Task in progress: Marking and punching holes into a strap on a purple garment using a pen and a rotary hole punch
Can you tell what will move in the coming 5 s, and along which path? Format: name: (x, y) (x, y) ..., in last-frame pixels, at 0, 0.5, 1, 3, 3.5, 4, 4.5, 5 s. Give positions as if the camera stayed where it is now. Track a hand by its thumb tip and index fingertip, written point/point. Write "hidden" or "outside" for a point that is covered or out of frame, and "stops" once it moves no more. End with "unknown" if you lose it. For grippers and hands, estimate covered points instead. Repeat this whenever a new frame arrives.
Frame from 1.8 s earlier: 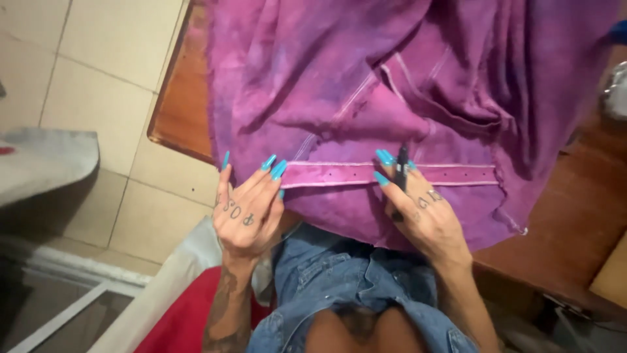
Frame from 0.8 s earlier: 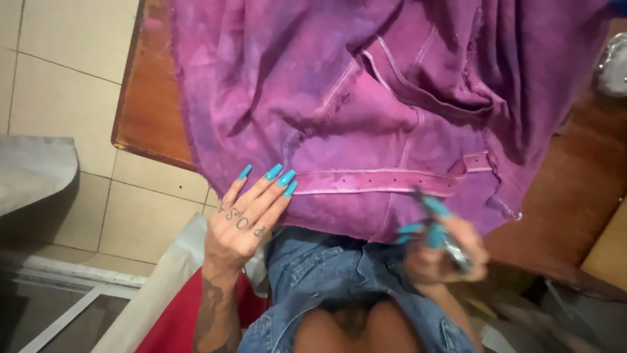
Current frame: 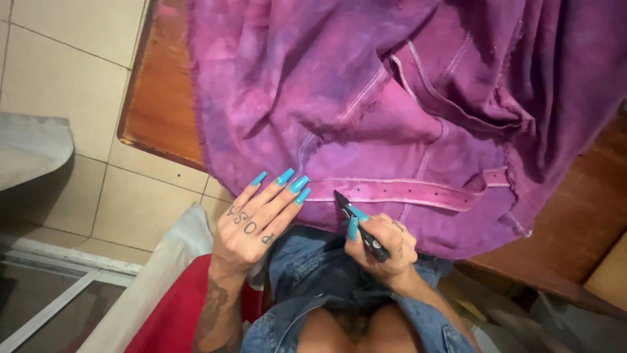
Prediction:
purple tie-dye garment with straps: (392, 123) (389, 122) (387, 126) (421, 142) (432, 140) (458, 141) outside (529, 147)
black marker pen: (362, 227) (358, 222) (374, 210) hidden (618, 306) (555, 234) outside (624, 312)
left hand: (296, 214)/(311, 199) (294, 215)/(310, 197) (281, 218)/(295, 199) (258, 234)/(273, 220) (290, 218)/(274, 193) (362, 232)/(381, 211) (616, 323)/outside (515, 279)/(565, 248)
right hand: (347, 230)/(362, 223) (347, 225)/(358, 219) (365, 211)/(374, 206) (626, 313)/(610, 290) (614, 293)/outside (538, 244)/(590, 242) outside outside

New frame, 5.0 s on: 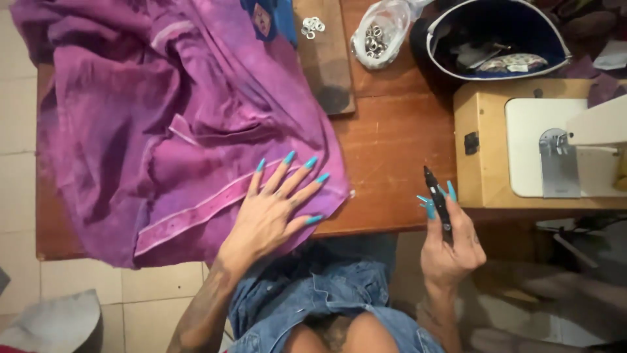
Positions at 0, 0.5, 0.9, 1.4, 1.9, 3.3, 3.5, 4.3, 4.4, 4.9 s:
purple tie-dye garment with straps: (186, 132) (159, 133) (148, 141) (147, 149) (118, 167) (293, 261) outside (331, 249) (327, 233) (314, 216)
black marker pen: (439, 204) (410, 140) (348, 24) stops
left hand: (317, 221)/(325, 178) (232, 200)/(217, 166) (229, 223)/(234, 200) (246, 240)/(263, 211) (131, 169)/(169, 84) outside/(17, 333) outside (124, 329)/(120, 301) (121, 306)/(113, 271) (193, 213)/(175, 167)
right hand: (436, 209)/(450, 200) (411, 150)/(420, 125) (342, 14)/outside (259, 84)/(276, 82) (156, 157)/(147, 145) unknown

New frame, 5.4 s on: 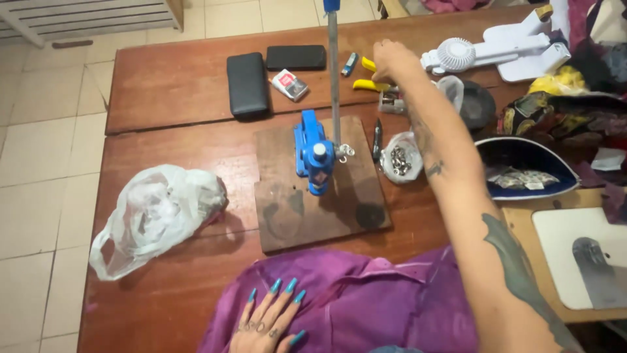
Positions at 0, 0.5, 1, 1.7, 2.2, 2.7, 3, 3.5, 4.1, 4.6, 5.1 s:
purple tie-dye garment with straps: (348, 304) (351, 305) (337, 336) (323, 344) stops
yellow-handled rotary hole punch: (382, 78) (397, 50) (393, 158) outside outside outside outside outside outside outside (361, 340)
left hand: (302, 333)/(300, 296) (298, 331)/(295, 299) (257, 352)/(257, 319) outside/(392, 350) outside (413, 336)/(424, 306) outside outside/(374, 349) (372, 337)/(371, 313) (376, 350)/(390, 340) (366, 347)/(370, 323)
right hand: (375, 82)/(381, 56) (400, 36)/(390, 24) unknown

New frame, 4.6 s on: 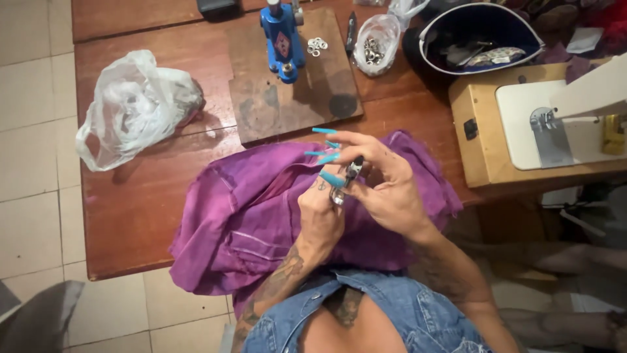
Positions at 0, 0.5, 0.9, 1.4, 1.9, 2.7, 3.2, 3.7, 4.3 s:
purple tie-dye garment with straps: (289, 211) (289, 211) (289, 211) (289, 211) (289, 211) (289, 211) (289, 211) (340, 183) (331, 176)
yellow-handled rotary hole punch: (346, 181) (327, 177) (342, 182) (346, 182) (347, 176) (399, 186) (455, 239) (396, 218) (389, 214)
left hand: (339, 181)/(351, 173) (328, 174)/(333, 158) (337, 168)/(335, 150) (339, 175)/(337, 159) (337, 178)/(337, 161) (414, 206)/(416, 206) (450, 242)/(439, 237) (372, 144)/(351, 129) (374, 156)/(350, 132)
right hand: (332, 182)/(336, 157) (351, 221)/(345, 134) (330, 192)/(321, 167) (328, 192)/(326, 155) (338, 181)/(329, 151) (423, 273)/(401, 206) (410, 280)/(401, 247) (385, 253)/(385, 244) (384, 247)/(378, 237)

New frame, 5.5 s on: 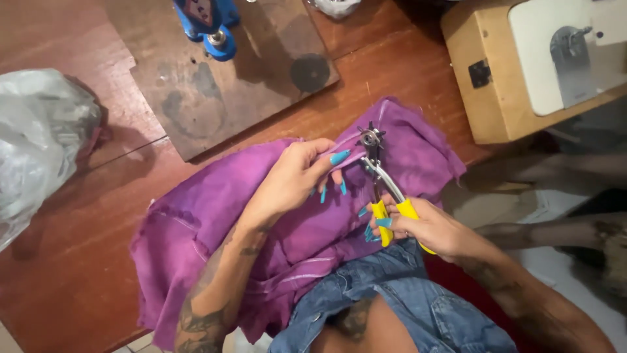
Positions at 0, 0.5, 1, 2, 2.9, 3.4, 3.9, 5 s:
purple tie-dye garment with straps: (299, 221) (296, 220) (295, 224) (297, 229) (295, 232) (300, 236) (310, 233) (309, 222)
yellow-handled rotary hole punch: (382, 183) (380, 184) (378, 185) (382, 188) (384, 189) (397, 194) (401, 193) (374, 205)
left hand: (340, 159)/(348, 165) (338, 159)/(347, 166) (339, 160)/(348, 166) (347, 165)/(359, 170) (401, 186)/(383, 195) (395, 199)/(377, 208) (359, 186)/(353, 197) (336, 186)/(337, 189)
right hand: (383, 228)/(373, 218) (382, 229)/(374, 220) (383, 224)/(378, 218) (368, 239)/(377, 227) (367, 233)/(381, 229) (371, 237)/(383, 231) (382, 239)/(389, 237) (384, 244)/(367, 231)

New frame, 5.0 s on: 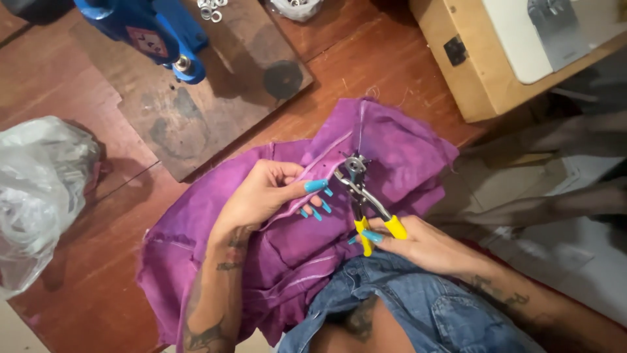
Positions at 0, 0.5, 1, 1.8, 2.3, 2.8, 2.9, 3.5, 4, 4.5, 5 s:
purple tie-dye garment with straps: (294, 226) (288, 227) (284, 230) (283, 230) (286, 215) (290, 231) (288, 232) (292, 229) (290, 230) (287, 243) (285, 239)
yellow-handled rotary hole punch: (365, 201) (359, 202) (358, 205) (362, 204) (371, 202) (375, 217) (379, 217) (381, 213) (384, 210) (377, 223) (354, 226)
left hand: (317, 187)/(320, 190) (317, 193)/(322, 194) (316, 196)/(322, 198) (316, 196)/(324, 198) (297, 228)/(285, 220) (395, 236)/(377, 224) (403, 233)/(381, 221) (412, 227)/(388, 216) (412, 241)/(374, 203) (281, 224)/(281, 201) (285, 222)/(285, 199)
right hand: (378, 238)/(362, 227) (371, 240)/(361, 229) (363, 240)/(359, 238) (363, 259)/(366, 251) (362, 250)/(374, 253) (375, 273)/(382, 272) (379, 274)/(385, 272) (373, 264)/(373, 257) (376, 262)/(372, 252) (379, 268)/(366, 251) (365, 268)/(357, 248)

